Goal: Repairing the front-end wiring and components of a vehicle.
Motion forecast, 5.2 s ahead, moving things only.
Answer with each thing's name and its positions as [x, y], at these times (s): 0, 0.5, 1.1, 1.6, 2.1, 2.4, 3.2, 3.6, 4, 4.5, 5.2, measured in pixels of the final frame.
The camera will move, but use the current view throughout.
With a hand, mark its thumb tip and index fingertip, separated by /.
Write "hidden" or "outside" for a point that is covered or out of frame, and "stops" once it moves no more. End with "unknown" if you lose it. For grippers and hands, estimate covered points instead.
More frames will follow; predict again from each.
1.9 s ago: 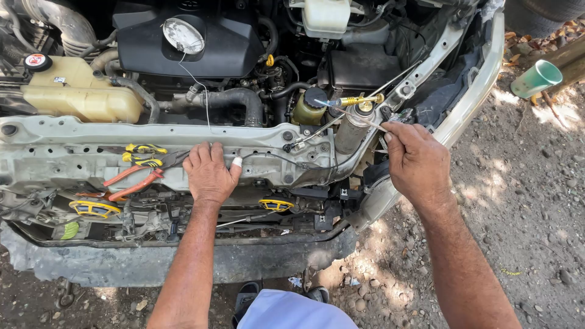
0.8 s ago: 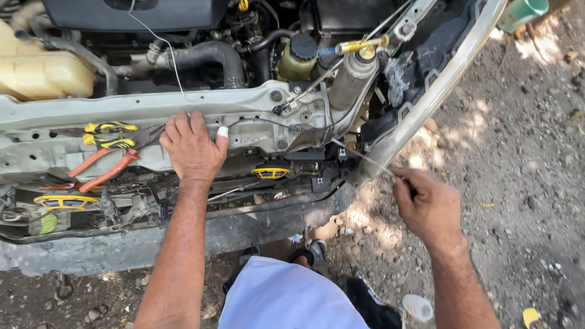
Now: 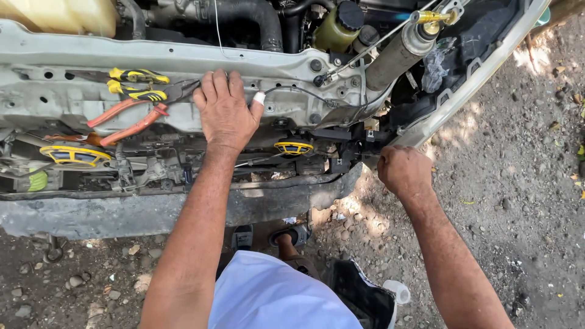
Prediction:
thin metal rod tool: [373, 156] [373, 157] [369, 154] [362, 155] [380, 150] [451, 54] [477, 38] [473, 38] [471, 41] [476, 40] [470, 39]
right hand: [384, 156]/[389, 162] [381, 157]/[387, 162] [377, 153]/[379, 156] [372, 156]/[379, 162] [394, 150]/[395, 153] [494, 82]/[486, 75] [513, 54]/[514, 45] [511, 58]/[508, 55] [510, 65]/[511, 59] [514, 61]/[515, 55] [509, 58]/[508, 54]

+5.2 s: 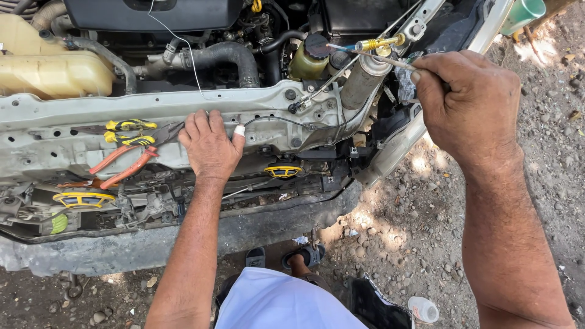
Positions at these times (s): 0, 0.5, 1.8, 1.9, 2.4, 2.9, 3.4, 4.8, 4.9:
thin metal rod tool: [386, 60] [385, 58] [382, 58] [381, 58] [387, 59] [399, 101] [374, 209] [368, 205] [367, 204]
right hand: [422, 71]/[421, 67] [420, 69]/[419, 67] [415, 72]/[416, 68] [415, 73]/[415, 69] [418, 67]/[418, 63] [423, 110]/[423, 109] [382, 220]/[380, 226] [377, 217]/[375, 219] [377, 218]/[375, 219]

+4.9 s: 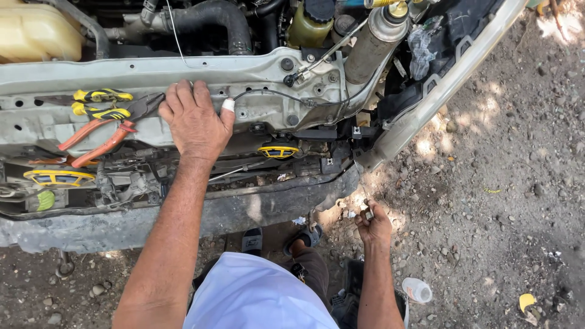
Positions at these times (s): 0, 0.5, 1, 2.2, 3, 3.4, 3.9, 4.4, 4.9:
thin metal rod tool: [363, 188] [361, 188] [361, 189] [360, 178] [343, 179] [262, 113] [248, 124] [205, 80] [199, 92]
left hand: [229, 107]/[198, 85] [225, 104]/[194, 85] [224, 103]/[190, 86] [229, 112]/[197, 93] [229, 100]/[195, 80] [232, 136]/[219, 115] [263, 174]/[258, 155] [191, 139]/[169, 118] [211, 139]/[189, 109]
right hand: [372, 203]/[370, 204] [370, 199]/[368, 200] [368, 194]/[366, 194] [366, 184]/[368, 191] [360, 206]/[356, 202] [270, 131]/[268, 127] [257, 143]/[261, 149] [212, 88]/[226, 88] [216, 97]/[223, 86]

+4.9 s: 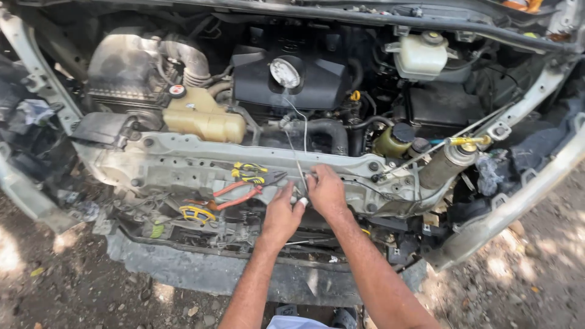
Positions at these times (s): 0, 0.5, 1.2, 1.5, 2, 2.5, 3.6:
thin metal rod tool: [300, 172] [292, 177] [309, 180] [306, 175] [300, 174] stops
gas canister torch with brass nozzle: [449, 163] [449, 163] [448, 171] [446, 164] [468, 94] [457, 94] [460, 92]
left hand: [301, 203]/[291, 181] [297, 208]/[295, 195] [314, 211]/[313, 197] [314, 207]/[311, 194] [313, 210]/[309, 196] [310, 210]/[304, 195] [310, 204]/[302, 189]
right hand: [310, 176]/[315, 170] [499, 165]/[506, 146] [497, 147]/[484, 149] [493, 136]/[484, 144] [510, 71]/[504, 74] [491, 65]/[485, 68] [484, 67]/[480, 60]

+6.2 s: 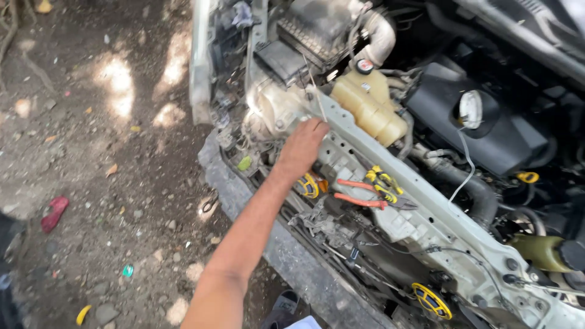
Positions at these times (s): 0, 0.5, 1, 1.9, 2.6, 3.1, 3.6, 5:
thin metal rod tool: [318, 99] [338, 108] [339, 106] [354, 140] [354, 140] hidden hidden hidden
bent silver wire: [473, 167] [473, 167] [473, 167] [503, 193] outside outside outside outside
left hand: [318, 139]/[325, 128] [319, 130]/[325, 122] [322, 130]/[326, 109] [428, 258]/[431, 248] outside outside outside outside

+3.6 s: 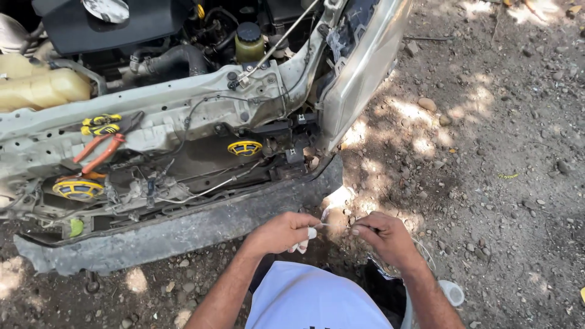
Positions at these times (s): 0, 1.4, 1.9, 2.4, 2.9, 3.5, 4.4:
bent silver wire: [366, 227] [316, 152] [312, 155] stops
left hand: [311, 233]/[319, 228] [313, 155]/[311, 146] [307, 152]/[301, 140] [307, 153]/[302, 142] [306, 152]/[300, 142] [305, 151]/[299, 141] [305, 150]/[303, 145]
right hand: [354, 231]/[354, 227] [325, 163]/[321, 162] [318, 162]/[313, 161] [318, 163]/[313, 162] [317, 162]/[312, 161] [316, 162]/[311, 162] [314, 158]/[310, 156]

